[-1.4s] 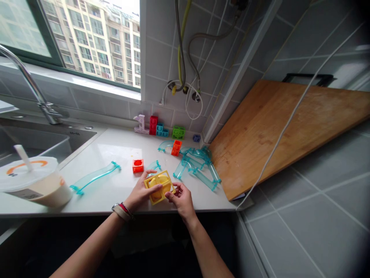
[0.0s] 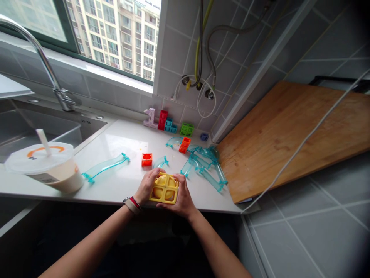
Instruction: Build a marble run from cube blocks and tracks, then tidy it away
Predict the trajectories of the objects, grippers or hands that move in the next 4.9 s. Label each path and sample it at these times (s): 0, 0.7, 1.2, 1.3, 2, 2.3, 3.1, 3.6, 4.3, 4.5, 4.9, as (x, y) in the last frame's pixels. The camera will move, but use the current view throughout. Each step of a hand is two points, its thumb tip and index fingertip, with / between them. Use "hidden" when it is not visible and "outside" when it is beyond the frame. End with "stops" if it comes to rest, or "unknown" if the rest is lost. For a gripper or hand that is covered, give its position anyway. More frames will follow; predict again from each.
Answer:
yellow square block: (165, 188) (168, 155) (194, 127) (193, 128) (187, 128) (183, 130) (188, 131) (187, 128) stops
left hand: (161, 170)/(165, 176) (182, 176)/(176, 143) (175, 170)/(179, 166) (175, 170)/(180, 170) (176, 173)/(179, 176) (177, 174)/(179, 177) (176, 174)/(177, 179) (177, 175)/(178, 179) (177, 175)/(178, 178) (176, 175)/(178, 178) (173, 172)/(175, 174)
right hand: (157, 208)/(173, 177) (181, 171)/(175, 155) (202, 131)/(201, 126) (201, 132)/(200, 128) (193, 134)/(193, 126) (186, 133)/(183, 123) (192, 131)/(189, 125) (181, 128)/(180, 126) (180, 140)/(181, 136) (184, 147)/(178, 139) (186, 144)/(181, 138)

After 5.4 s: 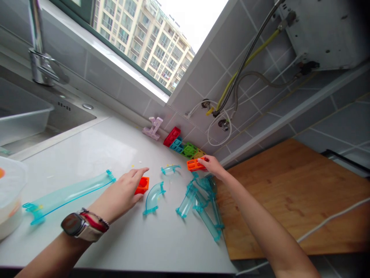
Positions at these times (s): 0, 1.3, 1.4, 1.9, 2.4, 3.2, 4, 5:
single orange cube: (143, 185) (161, 186) (160, 185) (155, 188) (164, 151) (160, 142) (161, 139) (163, 139)
orange double cube block: (197, 164) (185, 178) (185, 178) (180, 180) (175, 141) (166, 135) (166, 132) (169, 131)
left hand: (142, 190)/(148, 170) (163, 191)/(168, 173) (163, 191)/(168, 173) (161, 191)/(167, 175) (159, 180)/(154, 158) (158, 185)/(162, 176) (159, 187)/(164, 182) (176, 157)/(176, 152)
right hand: (198, 160)/(197, 162) (193, 171)/(194, 172) (192, 172)/(193, 172) (183, 179)/(184, 170) (173, 143)/(172, 132) (166, 132)/(166, 127) (167, 131)/(168, 124) (182, 150)/(180, 149)

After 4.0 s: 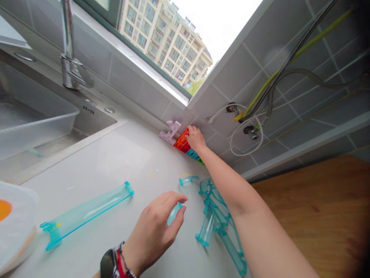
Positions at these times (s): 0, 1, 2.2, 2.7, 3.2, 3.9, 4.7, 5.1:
orange double cube block: (184, 137) (188, 136) (188, 136) (188, 135) (186, 134) (190, 135) (196, 135) (195, 135)
green square block: (201, 161) (201, 161) (201, 161) (201, 161) (205, 156) (209, 157) stops
red cube stack: (190, 141) (190, 141) (190, 141) (190, 141) (190, 141) (200, 146) hidden hidden
light blue double cube block: (191, 153) (191, 153) (195, 148) (195, 149) (195, 149) (195, 149) (201, 152) (204, 152)
single light blue cube: (196, 157) (200, 153) (200, 140) (202, 142) (202, 142) (202, 142) (207, 143) (209, 146)
left hand: (183, 210)/(189, 204) (195, 164)/(194, 159) (192, 161)/(190, 155) (191, 153)/(190, 148) (185, 148)/(183, 131) (199, 151)/(205, 135) (201, 154)/(208, 141) (204, 152)/(208, 141)
right hand: (186, 135)/(187, 128) (200, 157)/(197, 156) (201, 142)/(202, 142) (215, 159)/(219, 154) (218, 170)/(222, 163) (216, 155)/(220, 149) (203, 146)/(208, 143) (205, 150)/(206, 144)

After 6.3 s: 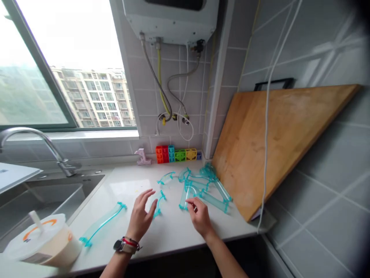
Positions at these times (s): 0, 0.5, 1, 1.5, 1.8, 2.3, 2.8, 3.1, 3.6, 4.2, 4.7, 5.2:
long wavy teal track: (103, 222) (103, 222) (103, 222) (103, 222) (103, 222) (103, 222) (103, 222) (103, 222) (103, 222) (103, 222) (110, 217) (117, 211)
long wavy teal track: hidden hidden hidden hidden hidden hidden (213, 178) (212, 178) (212, 178) (215, 175) (217, 172) (217, 168)
left hand: (156, 200)/(155, 192) (154, 205)/(154, 196) (158, 211)/(159, 209) (156, 209)/(155, 202) (155, 207)/(154, 204) (153, 208)/(155, 210) (153, 208)/(155, 211) (153, 207)/(155, 210) (156, 208)/(154, 202) (163, 213)/(166, 205) (139, 206)/(137, 196) unknown
right hand: (189, 203)/(185, 202) (189, 206)/(185, 206) (189, 205)/(186, 205) (189, 207)/(187, 206) (191, 204)/(189, 204) (194, 200)/(190, 199) (205, 177)/(207, 173) (207, 177)/(209, 173) (212, 178)/(215, 174) (215, 180)/(214, 175) (218, 169)/(219, 169) (223, 166)/(223, 168)

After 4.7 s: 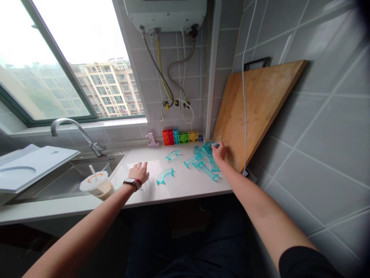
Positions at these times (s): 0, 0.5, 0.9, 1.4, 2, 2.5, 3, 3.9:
long wavy teal track: (134, 178) (138, 173) (141, 169) (167, 184) (171, 196) (179, 230) (171, 238) (163, 237)
long wavy teal track: (213, 147) (212, 144) (195, 153) (179, 178) (177, 194) (191, 201) (187, 225) (194, 219)
right hand: (213, 144)/(214, 144) (217, 142)/(217, 144) (201, 151)/(203, 156) (185, 177)/(184, 182) (185, 190)/(184, 196) (202, 209)/(199, 199) (195, 237)/(190, 221) (187, 214)/(198, 211)

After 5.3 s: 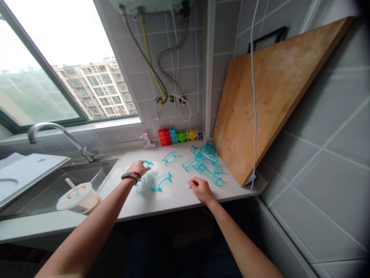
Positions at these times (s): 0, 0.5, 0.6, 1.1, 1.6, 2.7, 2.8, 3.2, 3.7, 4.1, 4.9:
short curved teal track: (161, 181) (161, 181) (162, 182) (159, 160) (159, 165) (160, 170) (161, 169) (165, 168) (164, 167) (163, 167) (154, 176)
short curved teal track: (169, 157) (169, 157) (169, 157) (170, 155) (171, 156) (168, 169) (171, 167) (170, 165) (167, 166) (167, 166) (158, 167)
left hand: (152, 167)/(147, 164) (165, 165)/(159, 156) (169, 178)/(164, 169) (163, 156)/(164, 156) (162, 156)/(162, 156) (165, 160)/(170, 163) (165, 159)/(169, 161) (166, 158)/(171, 163) (164, 159)/(167, 157) (164, 160)/(165, 157) (163, 164)/(163, 159)
right hand: (190, 180)/(189, 186) (188, 184)/(187, 188) (186, 182)/(186, 187) (170, 157)/(167, 153) (171, 158)/(171, 151) (173, 168)/(166, 165) (170, 167)/(171, 162) (166, 161)/(173, 164) (164, 164)/(165, 164) (164, 164)/(165, 164) (171, 167)/(170, 163)

